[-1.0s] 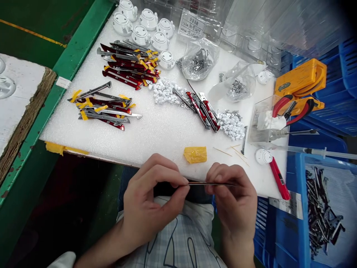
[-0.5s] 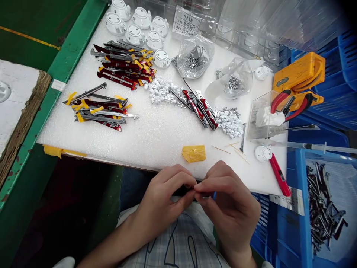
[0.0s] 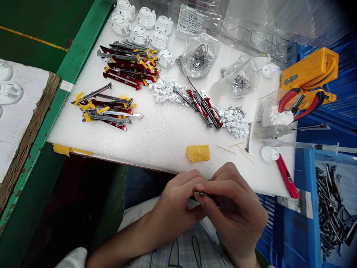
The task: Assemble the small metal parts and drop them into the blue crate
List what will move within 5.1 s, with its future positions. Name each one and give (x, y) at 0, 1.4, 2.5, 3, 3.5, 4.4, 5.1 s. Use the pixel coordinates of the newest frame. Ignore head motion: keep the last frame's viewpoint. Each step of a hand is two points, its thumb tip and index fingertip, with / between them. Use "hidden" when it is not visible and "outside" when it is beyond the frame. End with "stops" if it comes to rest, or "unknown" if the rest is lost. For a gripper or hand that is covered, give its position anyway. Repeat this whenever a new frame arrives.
slim dark metal strip: (201, 194) (217, 187) (205, 191) hidden hidden hidden hidden
slim dark metal strip: hidden hidden hidden hidden hidden (210, 115) (200, 162)
left hand: (208, 192)/(210, 205) (176, 170)/(182, 182) (181, 176)/(190, 184) (181, 167)/(188, 177) (181, 166)/(188, 174) (179, 165)/(185, 174) (184, 156)/(194, 147)
right hand: (197, 186)/(195, 190) (212, 186)/(215, 186) (199, 194)/(198, 192) unknown

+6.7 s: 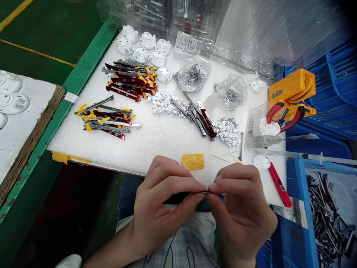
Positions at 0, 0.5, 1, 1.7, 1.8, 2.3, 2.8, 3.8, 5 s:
slim dark metal strip: (205, 191) (205, 192) (207, 192) (199, 192) (200, 194) (200, 194) (200, 195) (182, 180) (181, 176)
wooden toothpick: (220, 159) (220, 159) (220, 159) (220, 159) (220, 159) (220, 159) (220, 159) (224, 157) (202, 162)
left hand: (203, 184)/(205, 192) (204, 188)/(203, 189) (204, 189)/(214, 192) (211, 194)/(206, 196) (210, 195)/(205, 196) (209, 196)/(206, 200) (208, 196)/(207, 200) (184, 177)/(186, 184) (182, 174)/(185, 178)
right hand: (204, 188)/(207, 191) (202, 188)/(207, 189) (205, 190)/(208, 192) (202, 195)/(204, 196) (203, 195)/(205, 197) (206, 196)/(206, 198) (209, 195)/(209, 196) (221, 159)/(219, 160) (204, 163)/(202, 163)

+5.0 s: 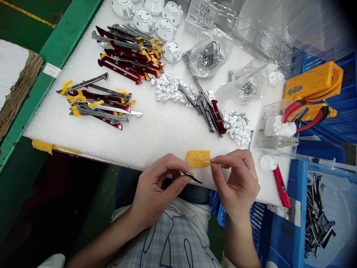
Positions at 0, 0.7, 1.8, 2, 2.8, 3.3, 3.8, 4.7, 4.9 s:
wooden toothpick: (209, 161) (198, 177) (198, 177) (199, 177) (219, 168) stops
thin metal needle tool: hidden hidden hidden hidden hidden (302, 142) (265, 180) (247, 182) (245, 181)
right hand: (212, 161)/(210, 162) (209, 170)/(201, 175) (212, 174)/(203, 177) (212, 174)/(204, 178) (235, 158)/(241, 155) (318, 134)/(310, 143) (328, 187)/(285, 160) (283, 181)/(257, 178) (287, 180)/(261, 178)

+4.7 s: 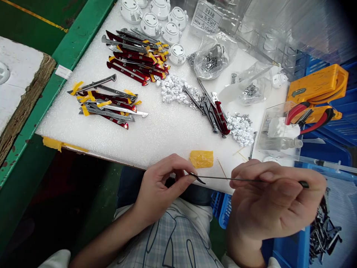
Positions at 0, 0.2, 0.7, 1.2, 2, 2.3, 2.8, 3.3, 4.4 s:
slim dark metal strip: (191, 175) (191, 175) (192, 174) (192, 176) (201, 189) (204, 190) (202, 186) (201, 185) (202, 194)
thin metal needle tool: (251, 180) (249, 180) outside hidden hidden hidden hidden hidden hidden
left hand: (193, 173)/(195, 179) (192, 173)/(194, 179) (190, 171)/(193, 177) (191, 173)/(195, 180) (201, 186)/(205, 193) (202, 189)/(204, 192) (193, 176)/(194, 180) (186, 174)/(191, 187) (177, 173)/(187, 189)
right hand: (287, 179)/(261, 177) (290, 178)/(265, 178) outside unknown

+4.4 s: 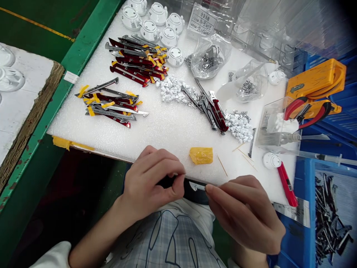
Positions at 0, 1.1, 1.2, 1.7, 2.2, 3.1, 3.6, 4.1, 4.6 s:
slim dark metal strip: (202, 188) (196, 188) (196, 189) (207, 201) (209, 201) (212, 201) (232, 200) (215, 219) (215, 205)
left hand: (177, 167)/(186, 181) (94, 168)/(98, 175) (101, 170)/(101, 186) (211, 192)/(211, 201) (218, 196)/(215, 208) (220, 200)/(211, 203) (194, 184)/(201, 195) (227, 198)/(226, 206) (232, 207)/(221, 206)
right hand: (211, 189)/(201, 188) (206, 185)/(197, 189) (205, 185)/(197, 191) (209, 196)/(204, 200) (208, 200)/(209, 198) (207, 200)/(210, 198) (223, 202)/(222, 198) (218, 235)/(207, 227) (215, 210)/(202, 199)

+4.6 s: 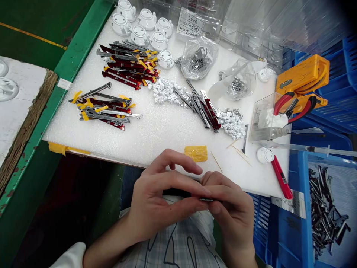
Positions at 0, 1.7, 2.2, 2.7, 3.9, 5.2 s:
slim dark metal strip: (184, 100) hidden (186, 103) (194, 142) (206, 193) (210, 184)
left hand: (220, 199)/(211, 200) (178, 96)/(186, 98) (178, 94)/(178, 101) (177, 138)/(184, 141) (216, 195)/(217, 192) (201, 182)/(205, 182)

